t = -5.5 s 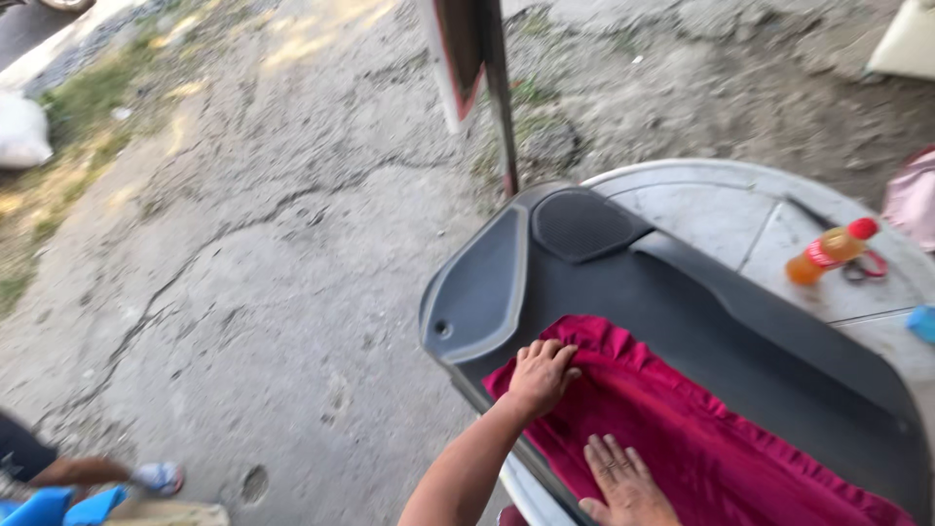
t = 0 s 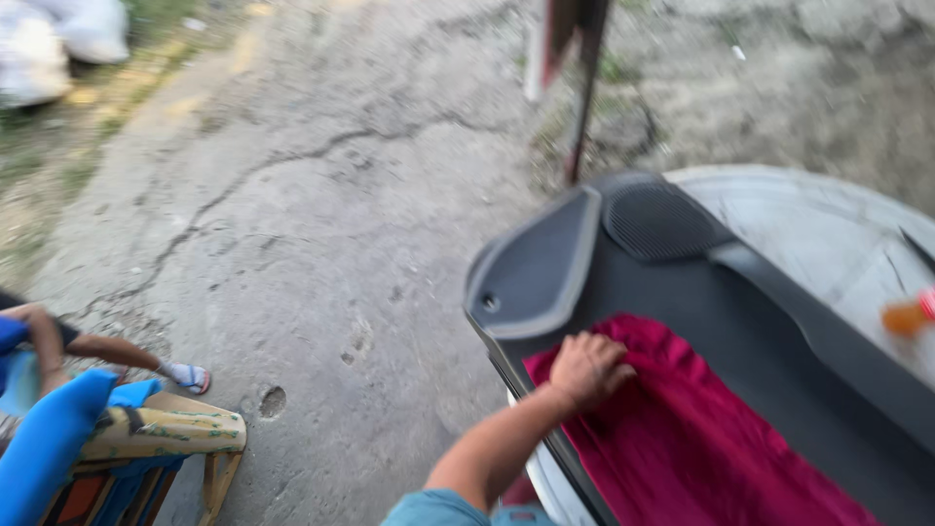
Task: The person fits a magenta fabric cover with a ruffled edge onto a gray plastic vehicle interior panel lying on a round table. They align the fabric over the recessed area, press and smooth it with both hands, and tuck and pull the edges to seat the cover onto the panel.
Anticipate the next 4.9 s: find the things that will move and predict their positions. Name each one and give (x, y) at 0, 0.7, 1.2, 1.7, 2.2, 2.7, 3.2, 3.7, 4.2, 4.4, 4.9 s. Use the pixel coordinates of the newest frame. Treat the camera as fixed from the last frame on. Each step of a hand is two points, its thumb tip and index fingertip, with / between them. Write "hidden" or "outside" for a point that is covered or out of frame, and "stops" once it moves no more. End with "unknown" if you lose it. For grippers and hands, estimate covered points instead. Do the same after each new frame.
magenta fabric cover with ruffled edge: (716, 453) (716, 495) (709, 486) (704, 488) (716, 494) (713, 488) (716, 490) (713, 487) stops
left hand: (637, 372)/(627, 348) (631, 380)/(632, 359) (625, 379)/(628, 356) (598, 395)/(622, 376) outside (627, 518)/(629, 454) outside/(624, 477) (620, 433)/(613, 382) (609, 414)/(587, 365) (608, 417)/(585, 365) (605, 422)/(585, 366)
right hand: outside/(780, 501) outside/(725, 501) (654, 496)/(667, 451) outside outside outside outside stops

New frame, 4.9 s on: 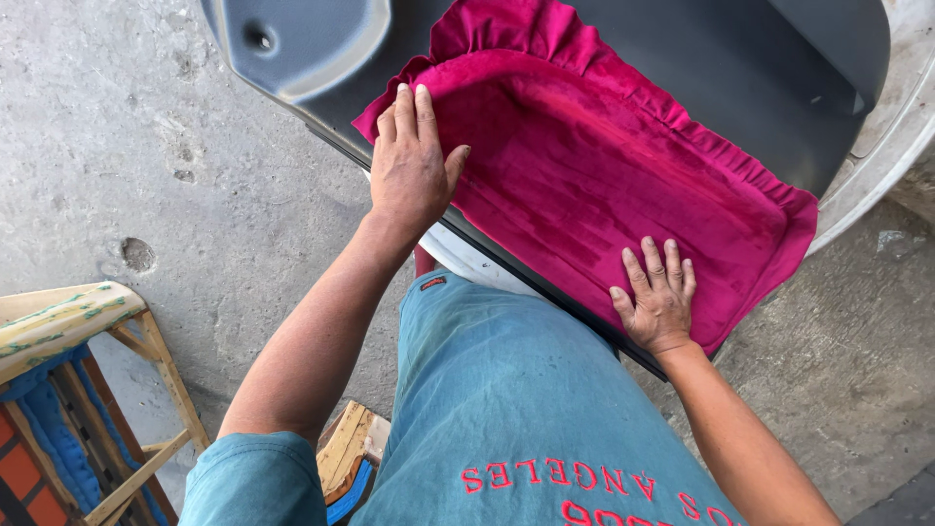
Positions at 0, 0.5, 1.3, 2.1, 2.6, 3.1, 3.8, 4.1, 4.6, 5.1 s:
left hand: (466, 153)/(418, 87) (463, 156)/(418, 88) (457, 159)/(417, 91) (413, 161)/(398, 94) (499, 236)/(500, 182) (511, 257)/(510, 206) (503, 203)/(495, 188) (510, 168)/(496, 164) (496, 176)/(481, 164) (491, 189)/(474, 173)

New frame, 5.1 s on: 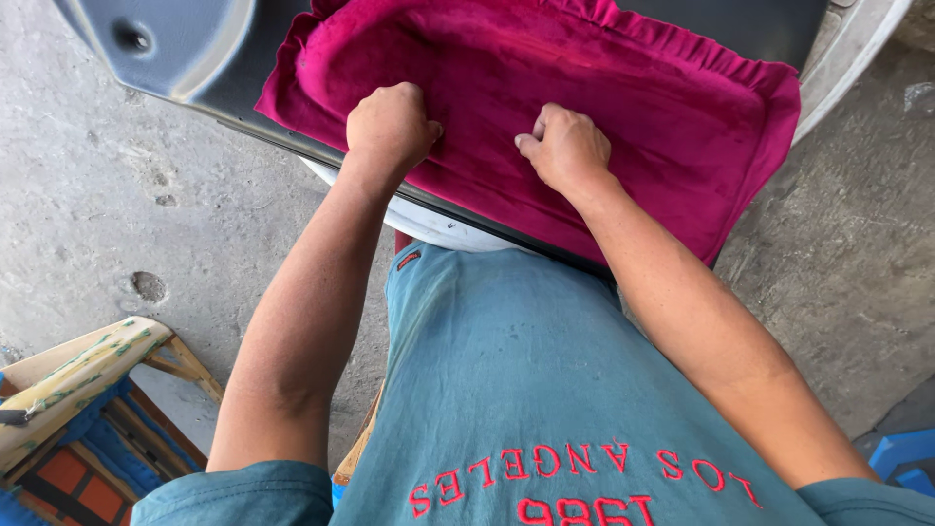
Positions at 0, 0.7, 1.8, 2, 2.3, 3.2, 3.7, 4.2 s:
magenta fabric cover with ruffled edge: (529, 111) (529, 113) (512, 106) (506, 104) (501, 103) (547, 114) stops
left hand: (436, 132)/(414, 118) (472, 154)/(439, 133) (465, 219)/(472, 158) (461, 220)/(468, 159) (456, 220)/(462, 159) (463, 197)/(459, 146) (424, 210)/(408, 179) (463, 184)/(431, 127)
right hand: (520, 143)/(539, 142) (498, 159)/(527, 150) (494, 182)/(488, 171) (481, 177)/(483, 170) (479, 178)/(478, 170) (473, 195)/(488, 139) (450, 199)/(456, 128) (556, 208)/(571, 154)

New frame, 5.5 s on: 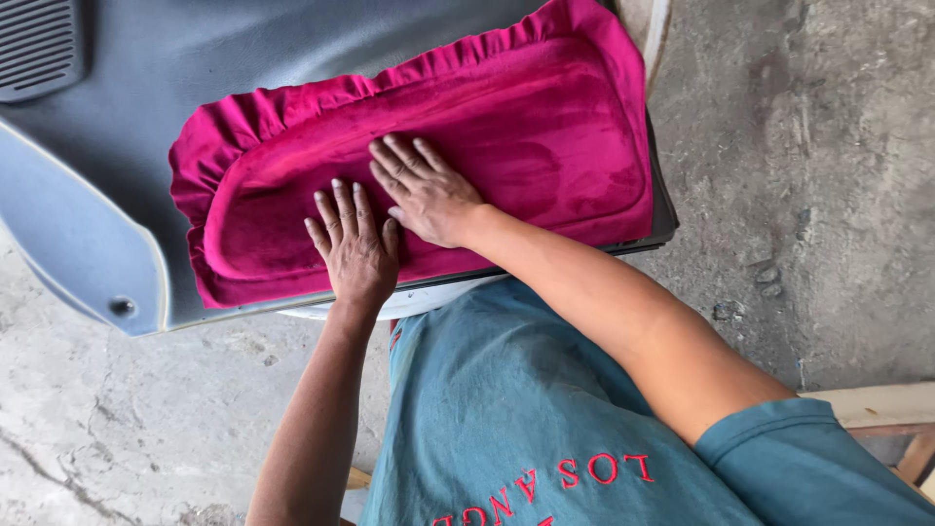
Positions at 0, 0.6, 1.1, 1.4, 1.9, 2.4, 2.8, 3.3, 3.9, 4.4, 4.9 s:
magenta fabric cover with ruffled edge: (424, 164) (419, 160) (410, 160) (408, 160) (400, 164) (404, 165) (411, 159) (405, 163) stops
left hand: (392, 220)/(355, 184) (386, 220)/(352, 185) (389, 218)/(356, 181) (390, 218)/(358, 180) (389, 127)/(353, 92) (400, 119)/(357, 91) (414, 232)/(389, 197) (421, 227)/(391, 193) stops
right hand: (388, 213)/(373, 156) (431, 188)/(411, 136) (452, 168)/(439, 119) (471, 159)/(460, 116) (455, 103)/(467, 66) (456, 112)/(471, 64) (469, 215)/(459, 183) (439, 175)/(416, 113) (446, 176)/(424, 131) stops

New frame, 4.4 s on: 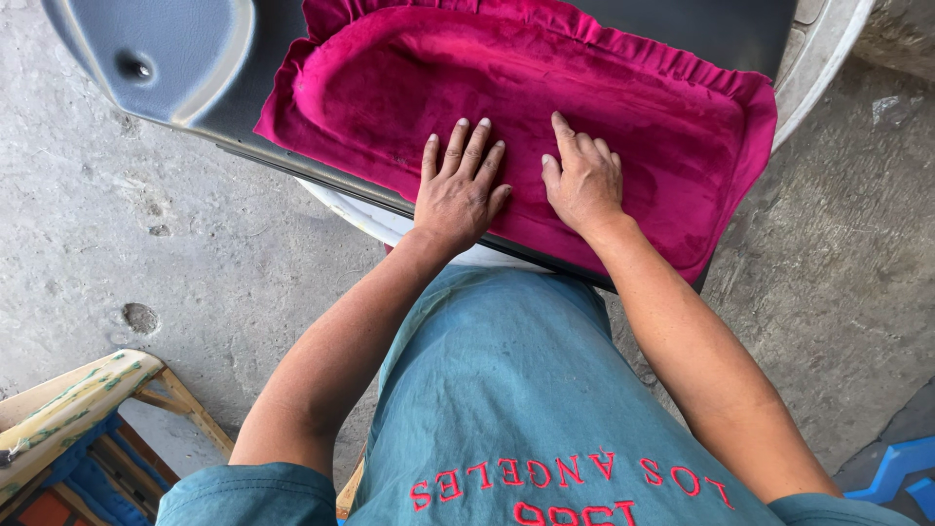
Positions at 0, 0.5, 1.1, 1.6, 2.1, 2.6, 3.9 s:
magenta fabric cover with ruffled edge: (517, 123) (519, 123) (521, 125) (540, 118) (545, 107) (527, 117) (518, 110)
left hand: (511, 188)/(500, 142) (510, 188)/(500, 142) (510, 189)/(501, 140) (463, 174)/(423, 117) (406, 128)/(333, 78) (412, 74)/(340, 14) (389, 68)/(325, 21)
right hand: (547, 163)/(556, 113) (547, 162)/(558, 113) (546, 161)/(557, 111) (552, 156)/(563, 109) (556, 148)/(566, 104) (546, 128)/(563, 82) (540, 114)/(555, 62)

